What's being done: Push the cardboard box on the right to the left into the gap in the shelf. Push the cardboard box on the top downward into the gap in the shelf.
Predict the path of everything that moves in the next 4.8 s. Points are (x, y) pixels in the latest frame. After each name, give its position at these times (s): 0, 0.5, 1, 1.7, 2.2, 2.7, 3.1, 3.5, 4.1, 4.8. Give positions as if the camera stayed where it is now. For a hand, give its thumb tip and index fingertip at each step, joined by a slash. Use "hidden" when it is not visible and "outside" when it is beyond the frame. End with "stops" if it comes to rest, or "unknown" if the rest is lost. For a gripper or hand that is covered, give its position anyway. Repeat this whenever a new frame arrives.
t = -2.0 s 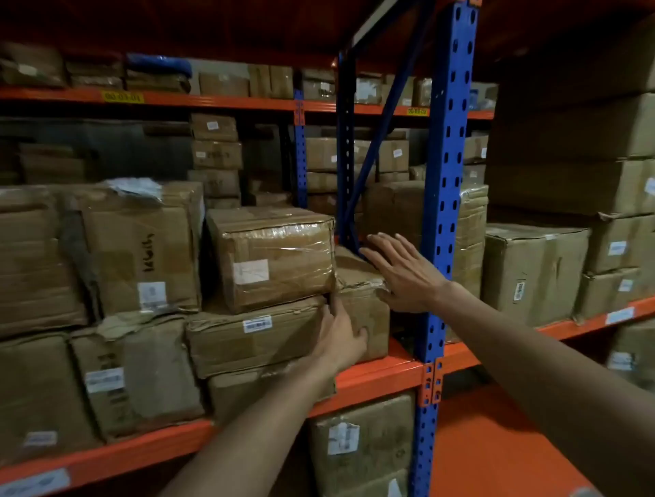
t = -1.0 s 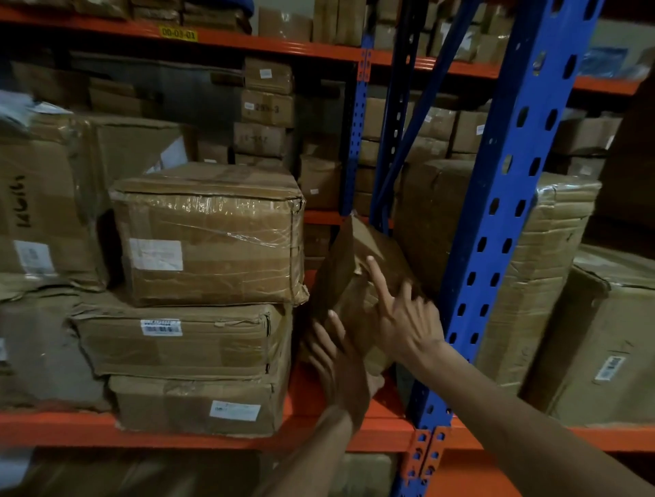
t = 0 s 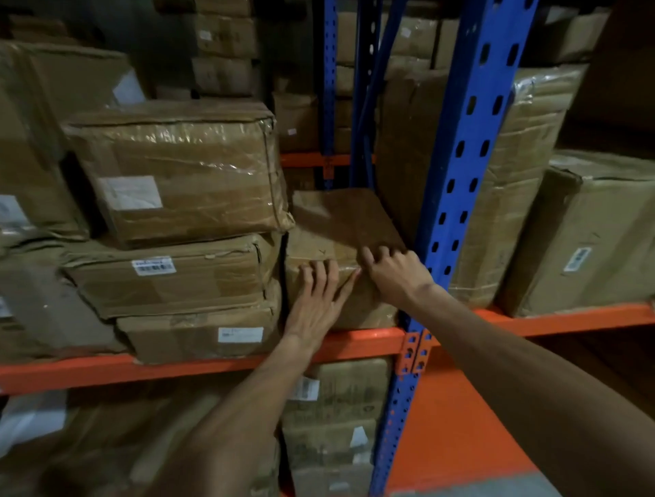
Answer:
plain taped cardboard box: (343, 261) (348, 267) (347, 300) stops
glossy taped box with white label: (182, 174) (182, 174) (195, 169) (304, 168) (351, 217) (353, 209) (359, 215) stops
cardboard box marked 'lebih': (46, 143) (46, 143) (46, 143) (46, 143) (46, 143) (46, 143) (46, 143) (8, 143) (184, 168) (168, 170)
left hand: (333, 306)/(356, 264) (326, 302)/(337, 244) (92, 150)/(97, 177) (236, 109)/(222, 165) (325, 226)/(306, 132) (311, 218)/(292, 145) (74, 153)/outside (77, 186)/outside (178, 247)/(155, 127) (167, 249)/(146, 132)
right hand: (375, 284)/(368, 244) (360, 268)/(356, 223) (199, 170)/(218, 93) (321, 146)/(342, 100) (340, 228)/(331, 153) (318, 181)/(321, 152) (94, 103)/(59, 6) outside (194, 169)/(229, 104) (207, 177)/(230, 127)

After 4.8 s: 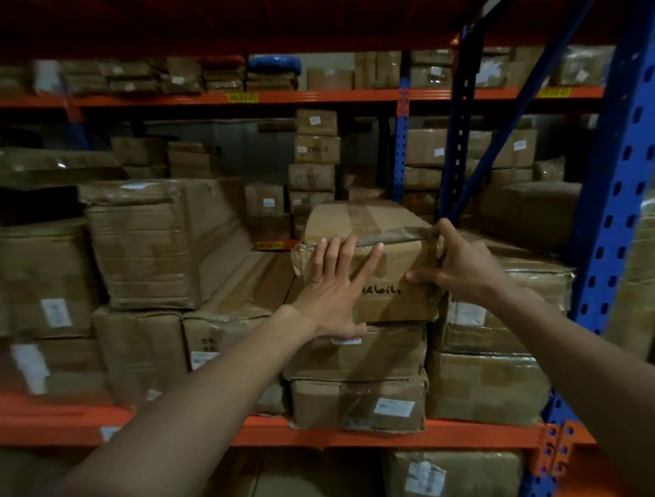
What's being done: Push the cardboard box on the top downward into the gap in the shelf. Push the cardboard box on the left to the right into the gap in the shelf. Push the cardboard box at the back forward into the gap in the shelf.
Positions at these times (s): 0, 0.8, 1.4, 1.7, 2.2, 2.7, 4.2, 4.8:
cardboard box marked 'lebih': (368, 266) (395, 266) stops
creased ribbed cardboard box: (159, 244) (132, 250) (170, 237) (230, 265) (239, 268) (235, 277) stops
flat cardboard box marked '6492': (56, 166) (56, 166) (56, 166) (56, 166) (56, 166) (56, 166) (166, 172) (277, 204)
left hand: (368, 326)/(375, 244) (200, 286)/(94, 260) (205, 303)/(148, 222) (217, 325)/(227, 244) (204, 327)/(227, 247) (80, 192)/outside (46, 137)/(56, 154) (200, 172)/(212, 185)
right hand: (407, 274)/(427, 241) (198, 235)/(92, 210) (206, 267)/(156, 185) (242, 321)/(268, 236) (246, 324)/(263, 237) (125, 217)/(171, 184) (166, 142)/(176, 148) (307, 179)/(316, 187)

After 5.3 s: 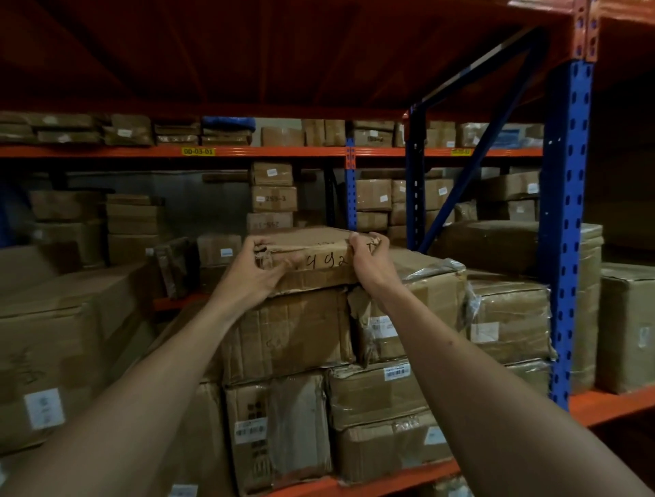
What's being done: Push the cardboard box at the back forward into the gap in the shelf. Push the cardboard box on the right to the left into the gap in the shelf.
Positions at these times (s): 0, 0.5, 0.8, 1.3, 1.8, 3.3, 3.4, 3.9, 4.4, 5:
cardboard box marked 'lebih': (420, 302) (420, 302) (420, 302) (420, 302) (420, 302) (412, 274) (413, 273) (427, 258) (506, 240) (519, 249)
flat cardboard box marked '6492': (312, 261) (289, 258) (279, 260) (269, 262) (277, 260) (291, 258) stops
left hand: (299, 251)/(278, 241) (277, 254)/(257, 242) (266, 252)/(247, 242) (255, 257)/(242, 249) (255, 256)/(239, 252) (402, 318)/(385, 230) (404, 317)/(387, 227) (401, 303)/(396, 215) (482, 286)/(479, 199) (496, 292)/(491, 216)
right hand: (353, 235)/(370, 233) (333, 226)/(350, 231) (320, 230)/(352, 238) (321, 237)/(348, 245) (323, 238)/(339, 247) (421, 284)/(423, 219) (445, 314)/(421, 224) (450, 300)/(420, 217) (528, 278)/(505, 196) (524, 290)/(514, 209)

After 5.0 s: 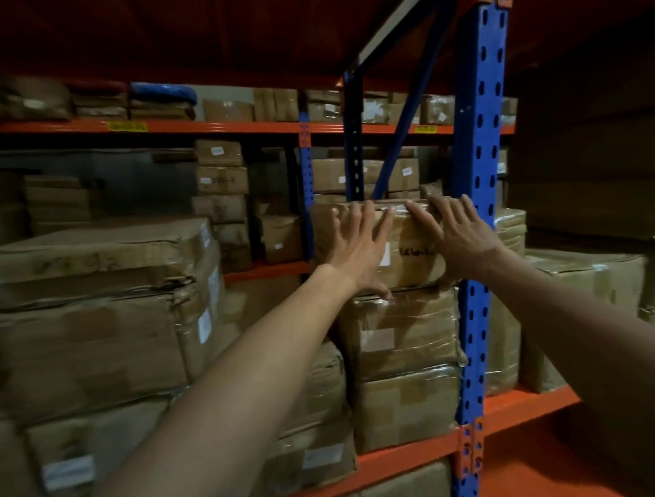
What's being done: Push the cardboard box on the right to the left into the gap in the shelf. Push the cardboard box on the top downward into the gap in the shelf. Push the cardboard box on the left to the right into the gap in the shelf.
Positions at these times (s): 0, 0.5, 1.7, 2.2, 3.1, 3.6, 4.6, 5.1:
cardboard box marked 'lebih': (399, 246) (311, 264) stops
creased ribbed cardboard box: (107, 354) (107, 354) (276, 323) (272, 311) stops
flat cardboard box marked '6492': (102, 264) (102, 264) (275, 244) (97, 248) stops
cardboard box marked '5412': outside outside outside outside outside outside (131, 323) (109, 323)
left hand: (391, 294)/(386, 203) (79, 220)/outside (259, 303)/(222, 244) (137, 305)/(143, 289) outside outside (85, 408)/(106, 306) (67, 400)/(84, 309)
right hand: (428, 290)/(414, 194) (187, 322)/(181, 210) (321, 306)/(339, 201) (121, 275)/(123, 240) outside outside (151, 395)/(150, 291) (114, 385)/(133, 279)

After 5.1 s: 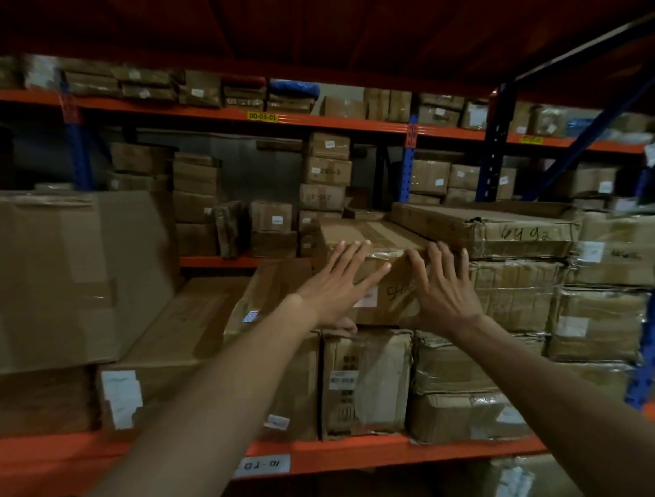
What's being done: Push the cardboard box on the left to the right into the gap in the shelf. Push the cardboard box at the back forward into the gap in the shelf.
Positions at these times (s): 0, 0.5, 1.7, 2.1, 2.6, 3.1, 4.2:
cardboard box marked '5412': (377, 275) (312, 265) stops
large cardboard box marked '3503': (77, 277) (77, 277) (116, 254) (156, 280) (152, 284) (135, 298) (158, 296)
left hand: (352, 326)/(386, 260) (140, 299)/(32, 261) (143, 327)/(69, 257) (99, 304)/(78, 228) (72, 275)/(63, 261) (59, 280)/(64, 250) (16, 292)/outside
right hand: (392, 321)/(413, 243) (176, 259)/(133, 213) (78, 237)/(87, 163) (147, 285)/(158, 221) (155, 301)/(165, 236) (126, 290)/(167, 250) (138, 284)/(172, 252)

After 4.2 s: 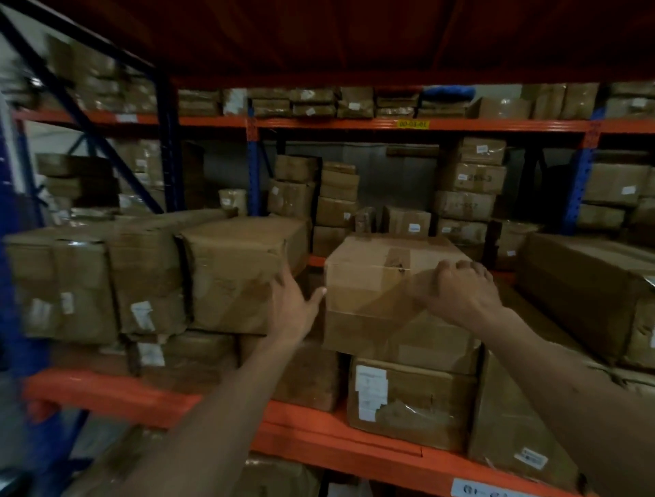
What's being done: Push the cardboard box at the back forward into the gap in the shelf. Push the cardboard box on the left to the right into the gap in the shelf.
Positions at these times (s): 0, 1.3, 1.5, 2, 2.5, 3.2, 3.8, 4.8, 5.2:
large cardboard box marked '3503': (401, 302) (425, 303) stops
cardboard box marked '8068': (244, 272) (259, 264) (260, 256) (290, 277) (285, 273) stops
narrow worn box with barcode label: (152, 277) (152, 277) (152, 277) (152, 277) (152, 277) (162, 265) (186, 280) (167, 289) (167, 289)
narrow taped box with small label: (84, 287) (84, 287) (84, 287) (84, 287) (84, 287) (84, 287) (84, 287) (91, 271) (102, 276)
left hand: (326, 288)/(280, 258) (263, 251)/(243, 209) (269, 244)/(268, 197) (299, 277)/(311, 232) (266, 267)/(254, 215) (186, 291)/(133, 254) (174, 311)/(193, 267) (111, 308)/(65, 288) (125, 317)/(63, 292)
right hand: (416, 292)/(440, 265) (264, 258)/(310, 249) (272, 264)/(306, 269) (302, 302)/(329, 319) (290, 284)/(301, 272) (164, 244)/(132, 209) (195, 303)/(208, 279) (108, 262)/(45, 252) unknown

